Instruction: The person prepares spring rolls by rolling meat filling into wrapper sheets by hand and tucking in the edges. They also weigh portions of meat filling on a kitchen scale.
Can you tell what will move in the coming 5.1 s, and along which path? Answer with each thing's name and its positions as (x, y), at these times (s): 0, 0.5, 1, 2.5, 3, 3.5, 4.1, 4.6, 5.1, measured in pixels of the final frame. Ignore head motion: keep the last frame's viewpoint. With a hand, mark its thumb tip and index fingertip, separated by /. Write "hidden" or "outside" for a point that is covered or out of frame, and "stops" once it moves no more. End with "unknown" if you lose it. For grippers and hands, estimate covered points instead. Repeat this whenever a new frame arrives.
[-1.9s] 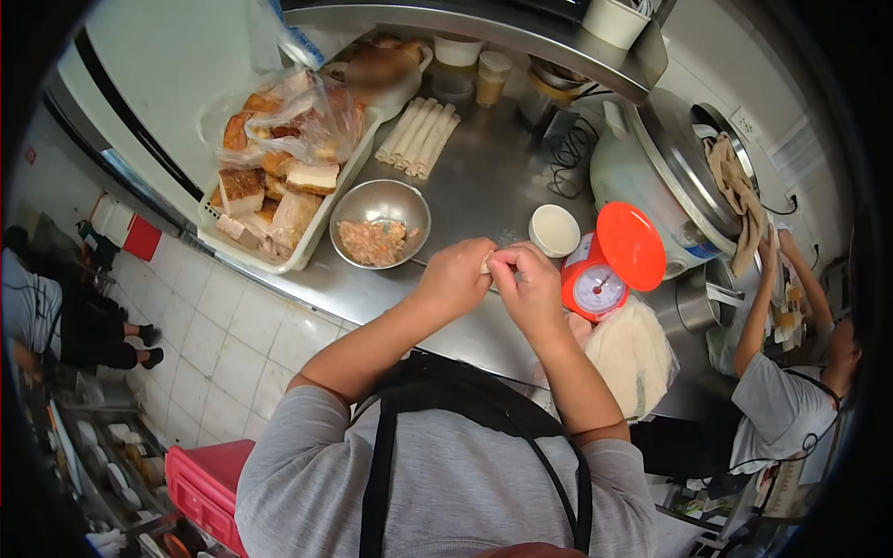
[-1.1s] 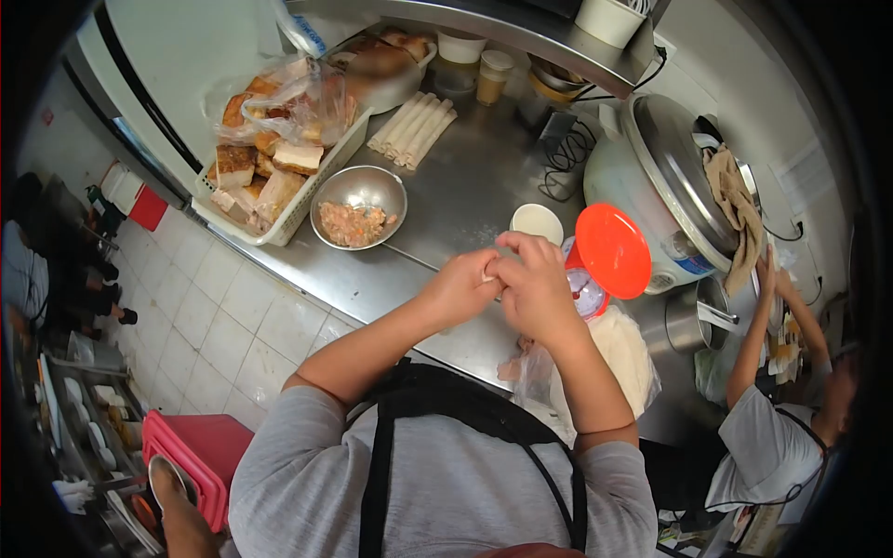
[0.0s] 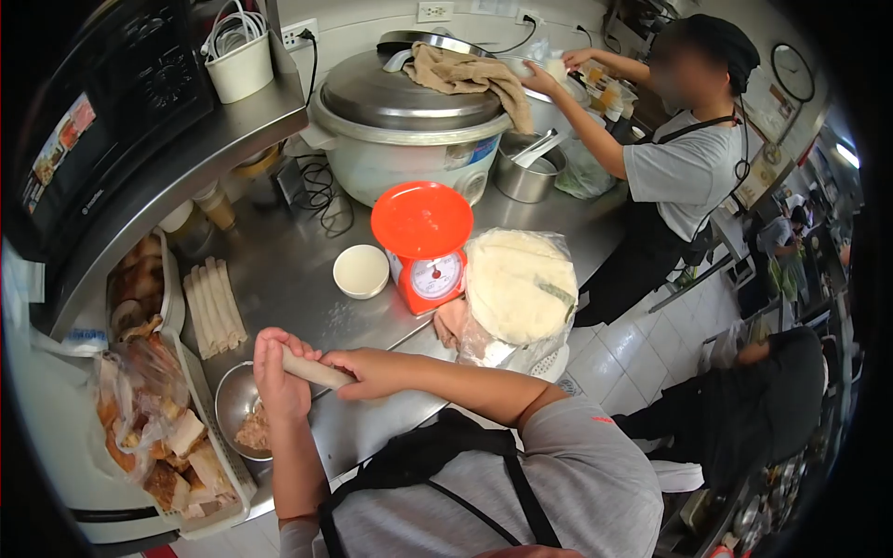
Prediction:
rolled spring roll: (318, 372) (355, 365) (389, 362) (187, 293) hidden hidden hidden hidden hidden
thin round wrapper sheet: (519, 285) (519, 285) (519, 285) (519, 285) (519, 285) (519, 285) (533, 247) (438, 327) (379, 329)
green leaf strip: (554, 292) (554, 292) (554, 292) (554, 292) (554, 292) (554, 292) (577, 252) (480, 324) (390, 384)
left hand: (266, 339)/(283, 337) (299, 343)/(324, 328) (334, 354)/(339, 322) outside (166, 543)/(156, 530) (419, 367)/(421, 354) (506, 294)/(461, 256) (416, 328)/(395, 312) (391, 366)/(367, 353)
right hand: (340, 398)/(324, 373) (381, 394)/(357, 370) (416, 391)/(388, 369) (189, 317)/(196, 291) (256, 347)/(256, 327) (503, 330)/(504, 307) (564, 227)/(558, 226) (449, 265)/(447, 276) (374, 298)/(368, 297)

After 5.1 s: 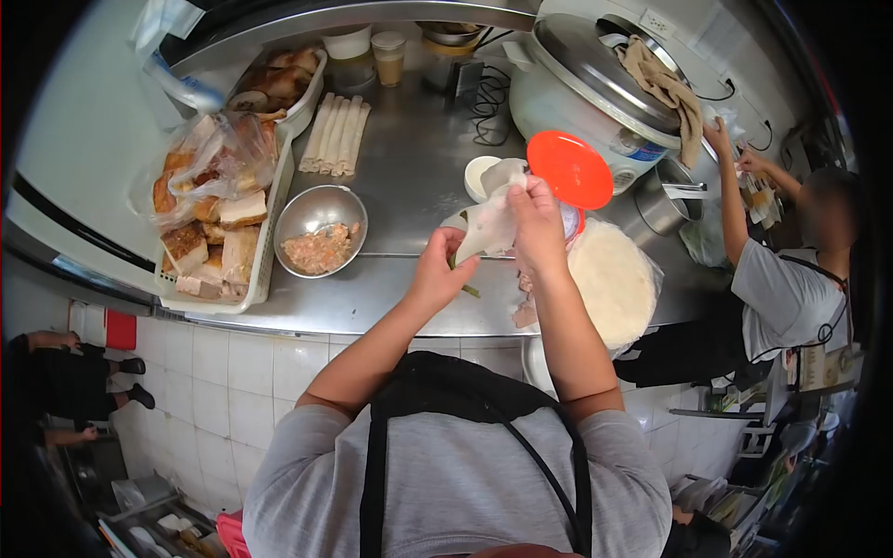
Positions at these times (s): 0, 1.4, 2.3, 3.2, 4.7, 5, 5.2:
thin round wrapper sheet: (488, 223) (478, 266) (463, 286) (481, 231) (425, 281) (431, 292) (437, 296)
green leaf strip: (462, 279) (480, 273) (472, 285) (338, 384) hidden hidden hidden
left hand: (477, 260)/(464, 237) (470, 270)/(464, 282) (449, 265)/(443, 275) (332, 370)/(311, 364) (396, 315)/(396, 308) (395, 245)/(388, 240) (413, 272)/(412, 252)
right hand: (512, 186)/(507, 183) (494, 281)/(494, 279) (476, 267)/(475, 266) (438, 230)/(442, 224) (485, 299)/(484, 298) (483, 255)/(487, 261) (475, 254)/(479, 247)

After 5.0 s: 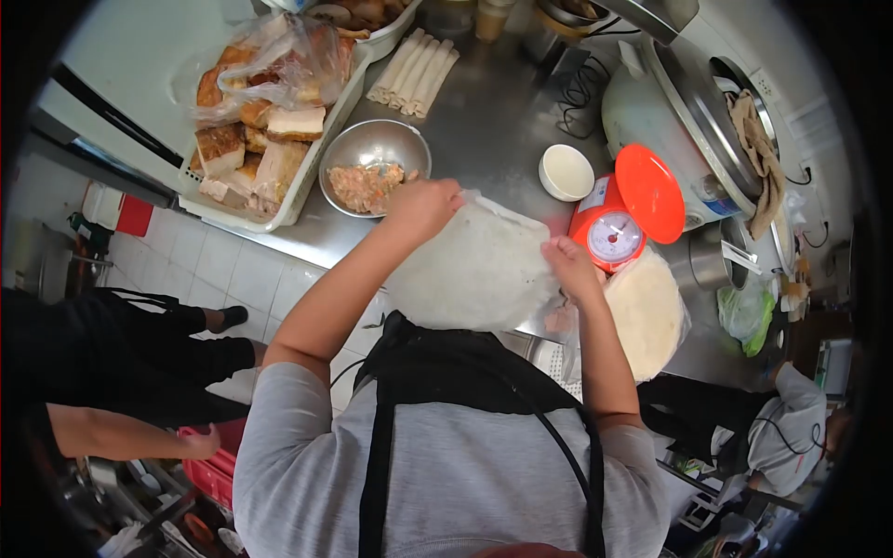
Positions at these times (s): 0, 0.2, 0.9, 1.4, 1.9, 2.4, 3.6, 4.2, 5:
steel bowl of meat filling: (375, 167) (375, 167) (375, 167) (375, 167) (383, 166) (393, 167) (485, 159) (394, 154) (391, 162)
portion of minced meat filling: hidden hidden hidden hidden hidden (379, 148) (648, 163) (643, 185) (640, 187)
left hand: (456, 209)/(449, 200) (462, 241)/(467, 219) (455, 246)/(461, 221) (432, 252)/(436, 224) (366, 205)/(382, 204) (369, 204)/(364, 183) (458, 199)/(471, 188) (383, 193)/(394, 183) (380, 197)/(391, 188)
right hand: (541, 248)/(542, 256) (530, 243)/(536, 237) (565, 238)/(567, 242) (609, 370)/(636, 349) (368, 200)/(357, 159) (364, 160)/(379, 147) (629, 180)/(644, 160) (645, 190)/(664, 175) (654, 213)/(655, 207)

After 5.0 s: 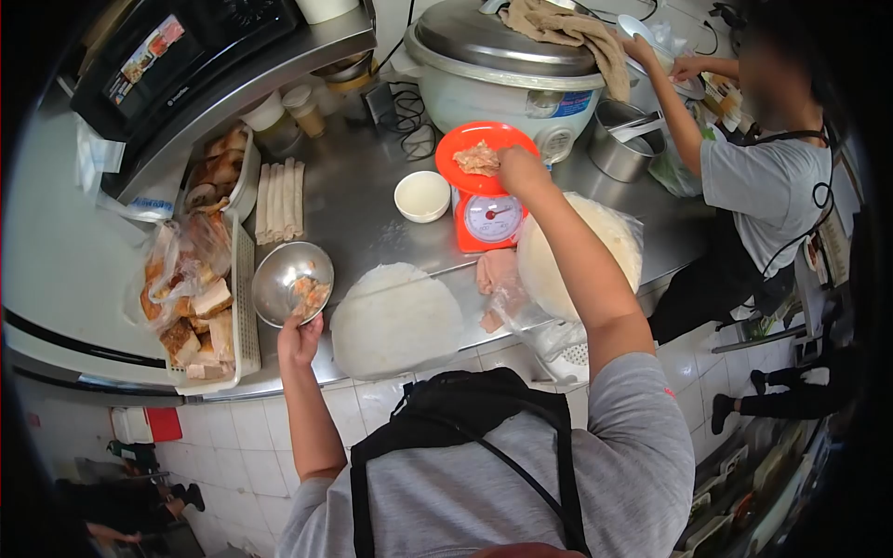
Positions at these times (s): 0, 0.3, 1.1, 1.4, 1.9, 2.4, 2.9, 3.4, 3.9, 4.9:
steel bowl of meat filling: (293, 285) (305, 272) (421, 263) (420, 262) (418, 263) (416, 262) (316, 274) (277, 286) (284, 282) (284, 282)
portion of minced meat filling: (477, 159) (483, 163) (492, 156) (480, 162) (487, 163) (485, 163) (469, 156) (464, 164) (454, 167) (386, 327)
left hand: (299, 315)/(305, 303) (311, 308)/(319, 294) (409, 310)/(419, 293) (412, 310)/(421, 293) (410, 309)/(421, 294) (404, 310)/(417, 294) (318, 313)/(327, 296) (271, 319)/(284, 314) (284, 341)/(294, 336) (390, 346)/(379, 317)
right hand: (503, 169)/(503, 162) (513, 178)/(511, 177) (471, 185)/(472, 182) (485, 177)/(496, 162) (492, 152)/(495, 153) (423, 289)/(431, 279) (464, 149)/(482, 133) (461, 153)/(461, 149) (448, 165)/(465, 158) (391, 340)/(385, 321)

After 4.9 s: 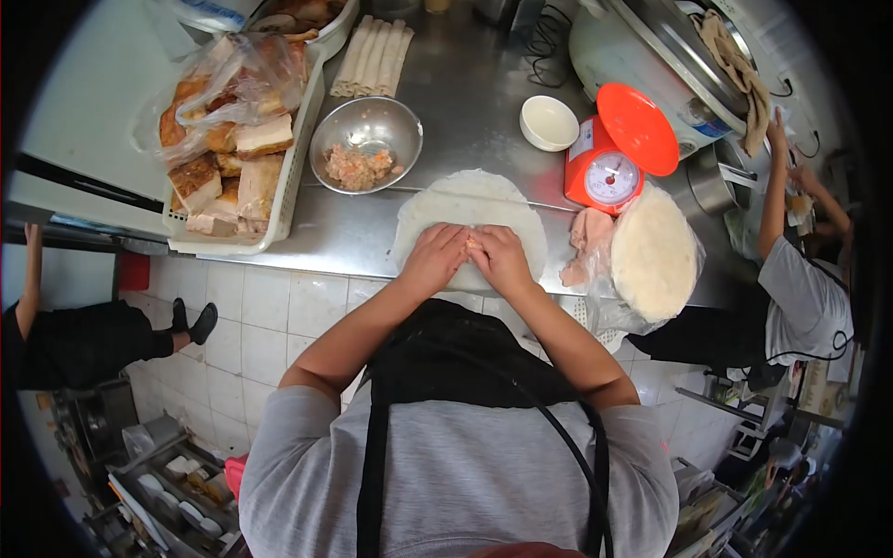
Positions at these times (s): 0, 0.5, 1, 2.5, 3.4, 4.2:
portion of minced meat filling: (470, 240) (471, 248) (477, 247) (486, 250) (494, 251) (493, 251)
left hand: (463, 261)/(468, 226) (455, 265)/(469, 228) (460, 253)/(468, 230) (482, 260)/(491, 239) (491, 260)/(499, 244) (499, 261)/(506, 246)
right hand: (469, 255)/(471, 233) (471, 266)/(472, 237) (476, 255)/(480, 238) (486, 262)/(492, 245) (500, 268)/(505, 249) (511, 264)/(514, 251)

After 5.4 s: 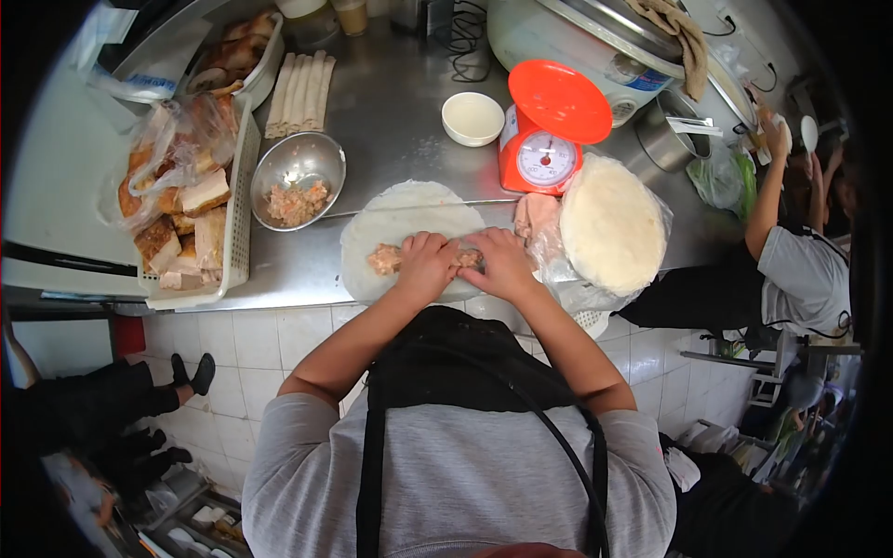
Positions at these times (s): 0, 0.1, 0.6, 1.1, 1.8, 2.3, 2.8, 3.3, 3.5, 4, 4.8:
portion of minced meat filling: (451, 258) (450, 258) (451, 259) (413, 261) (394, 261) (380, 265) (373, 264) (379, 265) (369, 266) (379, 264) (399, 260)
left hand: (455, 265)/(459, 249) (456, 268)/(461, 251) (458, 268)/(462, 253) (410, 272)/(408, 251) (383, 274)/(386, 250) (373, 276)/(373, 254) (360, 267)/(358, 255) (357, 276)/(355, 257) (354, 276)/(353, 255) (365, 272)/(366, 254) (389, 271)/(389, 246)
right hand: (467, 263)/(471, 252) (464, 269)/(467, 254) (469, 270)/(477, 249) (417, 270)/(412, 250) (394, 275)/(391, 253) (385, 271)/(384, 258) (372, 269)/(375, 255) (366, 278)/(361, 255) (362, 269)/(363, 250) (378, 280)/(377, 259) (407, 272)/(404, 254)

